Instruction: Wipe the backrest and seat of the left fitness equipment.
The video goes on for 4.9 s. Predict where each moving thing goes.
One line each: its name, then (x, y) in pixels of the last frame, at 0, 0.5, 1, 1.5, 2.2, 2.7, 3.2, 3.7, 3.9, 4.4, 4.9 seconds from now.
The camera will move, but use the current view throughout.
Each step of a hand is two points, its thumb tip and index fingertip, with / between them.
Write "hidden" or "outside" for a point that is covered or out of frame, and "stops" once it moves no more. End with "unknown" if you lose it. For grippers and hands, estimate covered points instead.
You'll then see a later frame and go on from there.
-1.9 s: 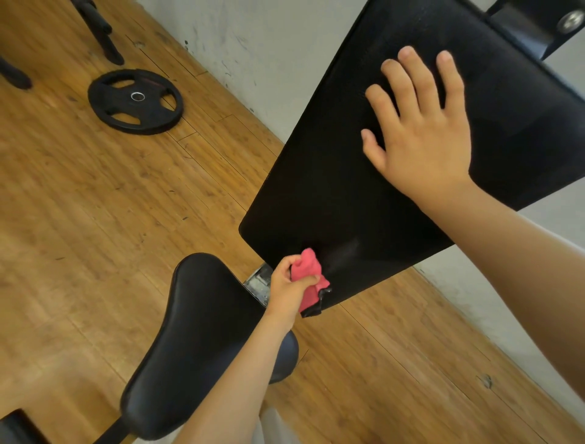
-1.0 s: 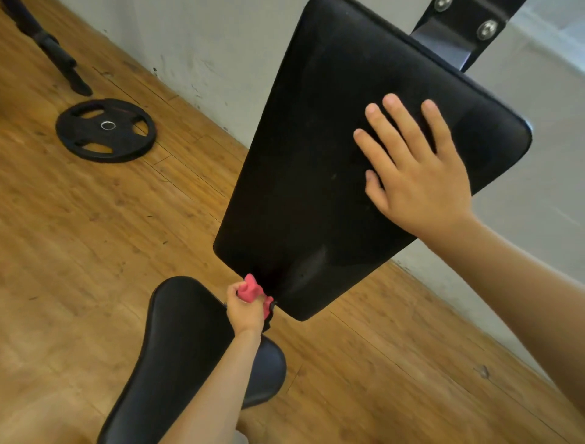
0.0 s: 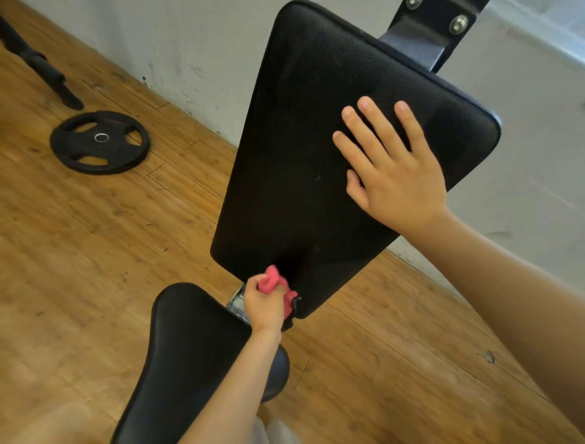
pink cloth with black trim: (279, 290) (288, 300) (320, 262) (266, 274) (265, 275) (298, 260) (256, 263) (307, 280) (315, 295) (325, 291) (353, 266)
left hand: (283, 285)/(276, 277) (294, 297)/(285, 287) (327, 257)/(316, 241) (270, 271)/(261, 260) (269, 275)/(262, 261) (304, 261)/(298, 245) (264, 261)/(258, 248) (306, 259)/(306, 259) (317, 286)/(320, 282) (334, 249)/(343, 237) (360, 180)/(399, 154)
right hand: (353, 160)/(343, 119) (353, 160)/(343, 119) (354, 160)/(343, 119) (354, 158)/(343, 118) (353, 160)/(343, 118) (353, 161)/(343, 120) (354, 162)/(345, 120) (301, 284)/(316, 263) (294, 298)/(310, 280) (322, 279)/(315, 279) (349, 251)/(369, 255)

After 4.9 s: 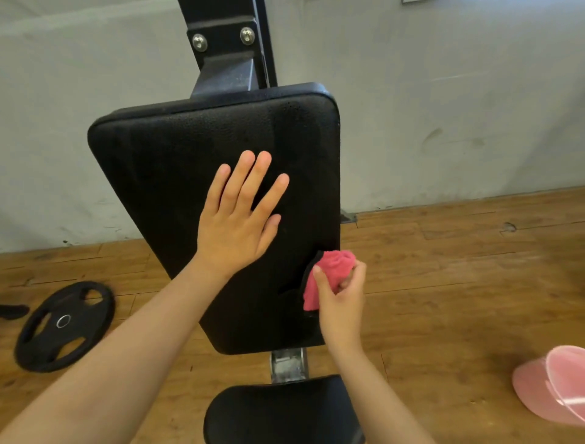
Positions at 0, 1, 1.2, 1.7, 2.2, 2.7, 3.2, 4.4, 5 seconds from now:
pink cloth with black trim: (328, 276) (337, 287) (335, 258) (330, 324) (337, 339) (287, 340) (340, 328) (317, 349) (296, 309)
right hand: (315, 266)/(333, 257) (334, 275)/(344, 265) (325, 246)/(338, 240) (322, 323)/(329, 313) (338, 335)/(345, 326) (284, 331)/(296, 321) (341, 323)/(359, 309) (314, 349)/(315, 347) (297, 305)/(303, 298)

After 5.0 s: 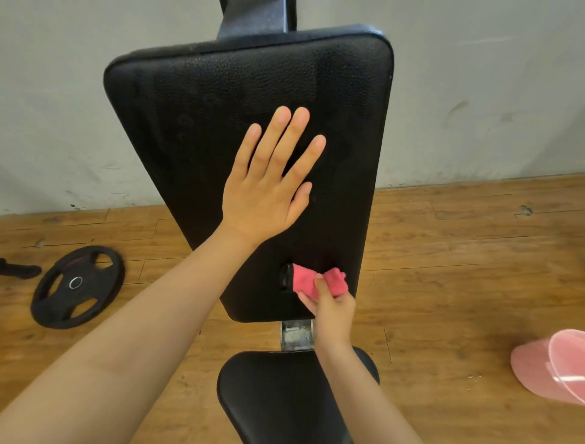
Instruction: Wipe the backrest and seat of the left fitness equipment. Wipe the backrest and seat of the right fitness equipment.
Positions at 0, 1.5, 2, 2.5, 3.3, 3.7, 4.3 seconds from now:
pink cloth with black trim: (315, 281) (329, 241) (454, 246) outside hidden hidden hidden
left hand: (305, 173)/(316, 130) (305, 178)/(315, 128) (380, 239)/(389, 212) outside/(583, 321) unknown
right hand: (316, 277)/(322, 271) (332, 228)/(333, 210) (432, 225)/(423, 226) outside unknown

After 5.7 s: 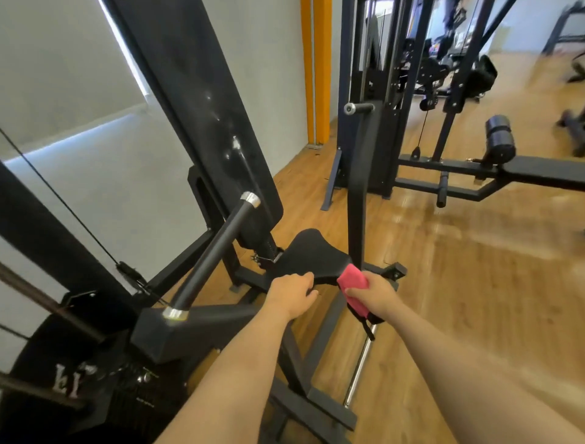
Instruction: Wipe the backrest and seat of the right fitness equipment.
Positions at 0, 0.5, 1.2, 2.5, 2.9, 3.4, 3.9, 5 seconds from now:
pink cloth with black trim: (355, 290) (395, 218) (359, 196) (225, 94) (191, 42) (174, 15) outside outside
left hand: (317, 286)/(307, 286) (363, 228)/(352, 229) (336, 209)/(326, 211) (200, 100)/(178, 87) (134, 8)/(113, 16) (130, 7)/(121, 14) outside/(120, 13) outside
right hand: (343, 290)/(350, 283) (388, 219)/(391, 217) (354, 195)/(354, 196) (219, 88)/(217, 85) (183, 37)/(183, 34) (163, 11)/(162, 4) outside outside

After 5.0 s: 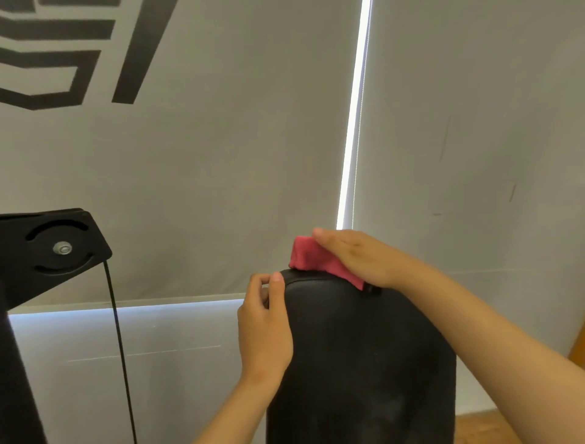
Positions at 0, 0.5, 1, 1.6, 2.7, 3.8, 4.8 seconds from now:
pink cloth with black trim: (323, 260) (299, 261) (343, 261) (291, 268) (331, 258) (368, 268) (417, 263)
left hand: (272, 274)/(284, 288) (255, 277)/(285, 285) (260, 278)/(283, 290) stops
right hand: (312, 230)/(298, 249) (281, 260)/(272, 252) (324, 254)/(320, 254) (272, 263)/(273, 264) (312, 246)/(315, 249) (357, 252)/(354, 248) (401, 253)/(400, 252)

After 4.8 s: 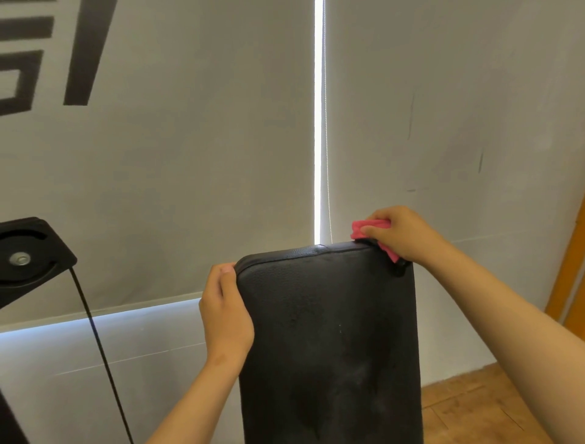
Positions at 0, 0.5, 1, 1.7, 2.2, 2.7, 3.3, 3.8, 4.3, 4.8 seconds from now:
pink cloth with black trim: (376, 236) (395, 238) (327, 229) (188, 264) (205, 290) (242, 259) (228, 305) (228, 312) (240, 358) (239, 379)
left hand: (221, 269)/(245, 272) (222, 271)/(246, 273) (226, 269)/(247, 271) (180, 247)/(172, 224) (196, 263)/(192, 264) (238, 239)/(236, 250) (226, 285)/(227, 296) (219, 293)/(220, 298) (232, 339)/(230, 336) (234, 360)/(232, 358)
right hand: (360, 228)/(360, 228) (382, 228)/(390, 244) (316, 206)/(310, 202) (175, 231)/(183, 244) (235, 243)/(255, 259) (249, 241)/(266, 270) (243, 238)/(268, 264) (248, 235)/(266, 257) (241, 242)/(266, 263) (231, 252)/(259, 263)

